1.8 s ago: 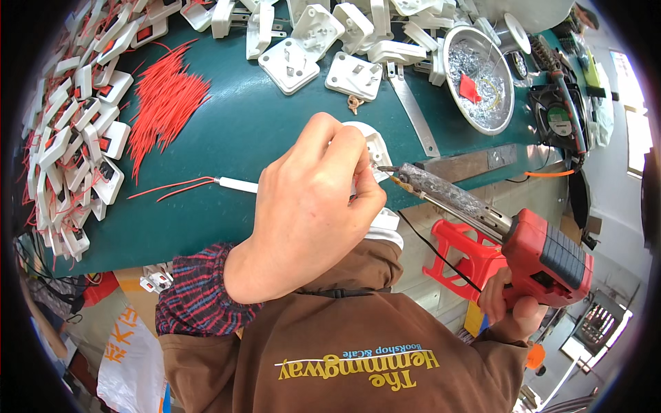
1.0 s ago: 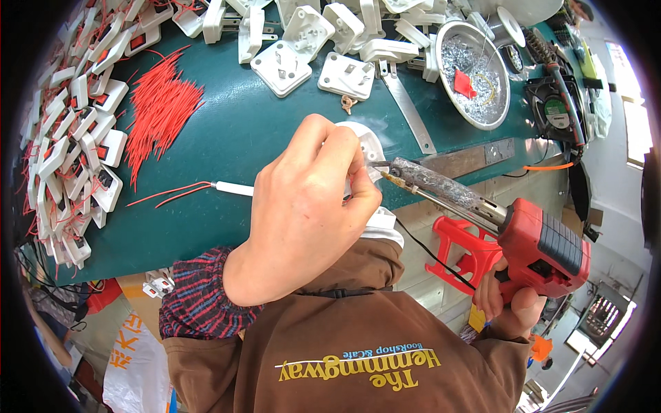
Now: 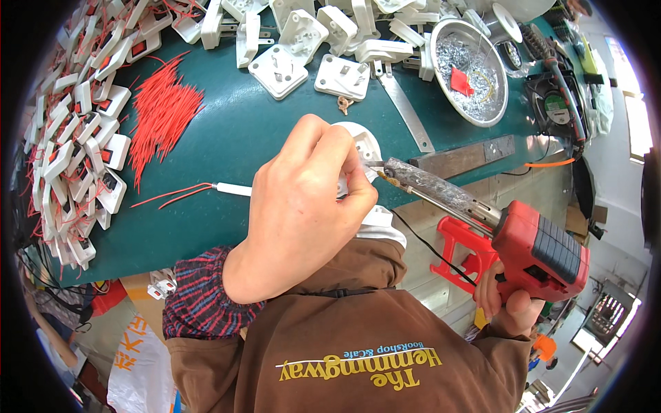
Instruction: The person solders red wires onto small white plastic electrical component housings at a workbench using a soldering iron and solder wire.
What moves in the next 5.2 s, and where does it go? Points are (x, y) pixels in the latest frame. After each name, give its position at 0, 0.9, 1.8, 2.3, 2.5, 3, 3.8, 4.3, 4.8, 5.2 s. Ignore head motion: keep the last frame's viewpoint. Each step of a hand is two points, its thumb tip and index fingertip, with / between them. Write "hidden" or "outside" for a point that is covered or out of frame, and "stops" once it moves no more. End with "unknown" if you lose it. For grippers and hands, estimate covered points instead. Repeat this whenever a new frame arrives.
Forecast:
red soldering gun: (514, 233) (545, 237) (447, 186) (449, 185) (450, 185) (449, 181) (503, 150) (519, 208) (526, 223) (514, 223)
white square plug housing: (362, 155) (362, 155) (362, 155) (351, 158) (356, 159) (327, 144) (161, 282) hidden hidden hidden
white switch housing with stem and red wires: (373, 216) (363, 215) (360, 218) (360, 215) (359, 213) (352, 236) (173, 286) hidden hidden hidden
flat dark metal bar: (463, 159) (463, 159) (463, 159) (463, 159) (463, 159) (463, 159) (463, 159) (463, 159) (471, 152) (350, 113)
left hand: (345, 173)/(344, 167) (338, 175)/(338, 169) (343, 176)/(337, 170) (348, 183)/(336, 170) (347, 187)/(335, 170) (333, 202)/(310, 180) (158, 287)/(155, 290) (382, 210)/(390, 183) (439, 168)/(432, 143) (288, 138)/(271, 111)
right hand: (527, 308)/(487, 269) (489, 271)/(505, 231) (468, 173)/(474, 162) unknown

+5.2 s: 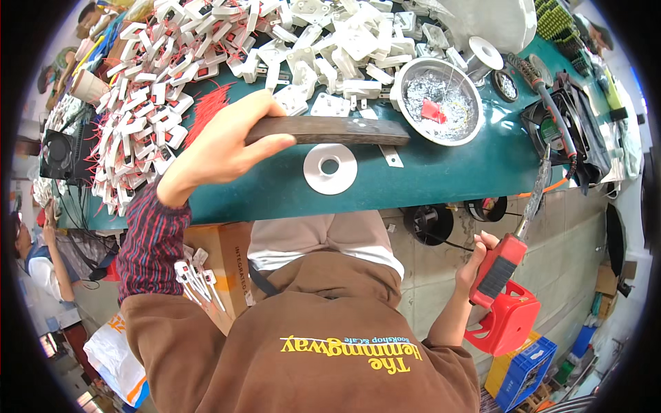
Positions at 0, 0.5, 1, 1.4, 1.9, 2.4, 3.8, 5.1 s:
red soldering gun: (506, 254) (494, 252) (492, 243) (463, 166) (471, 162) (479, 177) (492, 207) (487, 203)
flat dark metal bar: (328, 130) (315, 144) (312, 145) stops
white square plug housing: (290, 100) (290, 100) (290, 100) (290, 100) (294, 103) (279, 104) (322, 165) (322, 165)
left hand: (286, 143)/(279, 126) (270, 164)/(268, 138) (334, 183)/(338, 147) (328, 180)/(332, 152) (295, 121)/(293, 104) (269, 117)/(276, 100) (175, 135)/(170, 121) (101, 125)/(80, 124)
right hand: (482, 241)/(486, 238) (463, 236)/(469, 232) (444, 238)/(473, 213) (435, 206)/(430, 158) (438, 191)/(440, 151) (440, 210)/(449, 170) (457, 226)/(470, 190) (450, 219)/(463, 188)

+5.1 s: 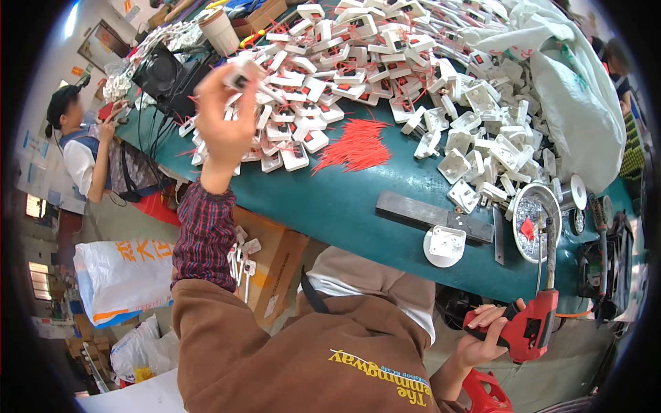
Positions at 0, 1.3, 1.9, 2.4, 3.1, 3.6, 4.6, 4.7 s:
red soldering gun: (535, 313) (498, 284) (499, 296) (501, 295) (550, 320) (561, 312) (560, 300) (558, 300)
white switch housing with stem and red wires: (244, 80) (435, 273) (431, 299) (426, 305) (434, 270) (440, 272) stops
left hand: (250, 84)/(228, 66) (423, 284)/(425, 279) (426, 293)/(431, 285) (435, 289)/(433, 290) (438, 246)/(436, 244) stops
right hand: (507, 316)/(523, 296) (451, 288)/(456, 273) (439, 293)/(445, 291) (448, 291)/(457, 282) (527, 362)/(528, 315) (568, 354)/(545, 326) (552, 350)/(543, 315) (550, 356)/(543, 312)

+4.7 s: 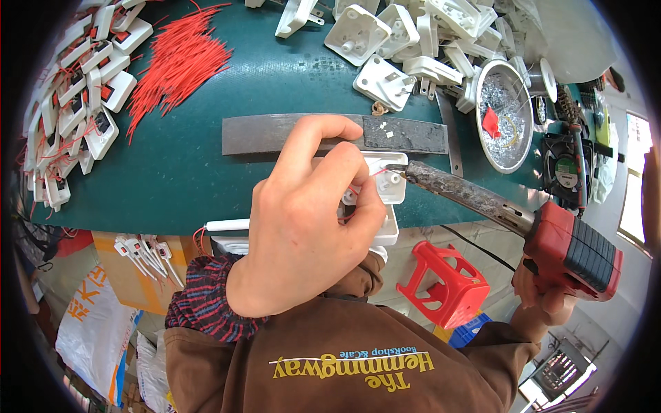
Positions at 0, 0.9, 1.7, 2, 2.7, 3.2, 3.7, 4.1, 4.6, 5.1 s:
red soldering gun: (550, 235) (543, 231) (498, 236) (540, 294) (500, 302) (497, 310) (488, 324) (490, 328) (499, 323) (609, 186)
right hand: (548, 318)/(528, 244) (477, 278)/(494, 210) (398, 262)/(441, 198) (507, 322)/(478, 304) (491, 355)/(477, 293) (469, 372)/(457, 317) (443, 378)/(445, 353) (451, 378)/(450, 352) (462, 373)/(459, 332) (532, 158)/(569, 135)

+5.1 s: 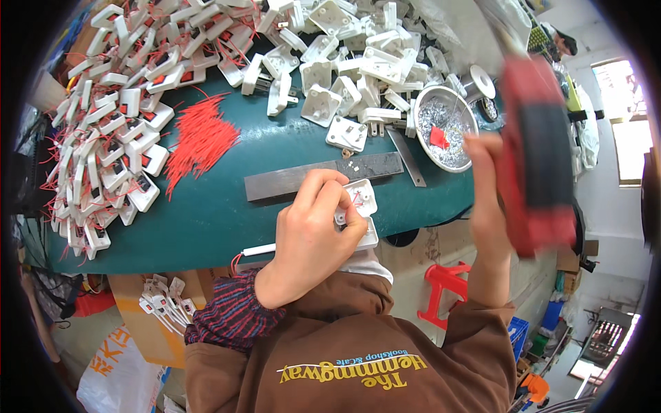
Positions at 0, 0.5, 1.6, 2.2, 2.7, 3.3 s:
red soldering gun: (535, 139) (357, 66) (361, 220) (398, 230) (425, 229) (443, 236)
white square plug housing: (356, 199) (358, 193) (133, 301) hidden hidden hidden
white switch housing with stem and red wires: (359, 234) (361, 230) (147, 306) hidden hidden hidden
white square plug housing: (347, 134) (351, 130) hidden (356, 195) stops
white switch housing with stem and red wires: hidden hidden hidden hidden (94, 118) (35, 133)
left hand: (347, 209)/(341, 205) (349, 200)/(343, 197) (136, 306)/(135, 308) (82, 192)/(66, 184) (100, 126)/(97, 121) (36, 151)/(33, 130)
right hand: (463, 149)/(485, 120) (397, 92)/(387, 52) (374, 217)/(375, 195) (389, 225)/(419, 204) (409, 227)/(441, 207) (428, 228)/(445, 219)

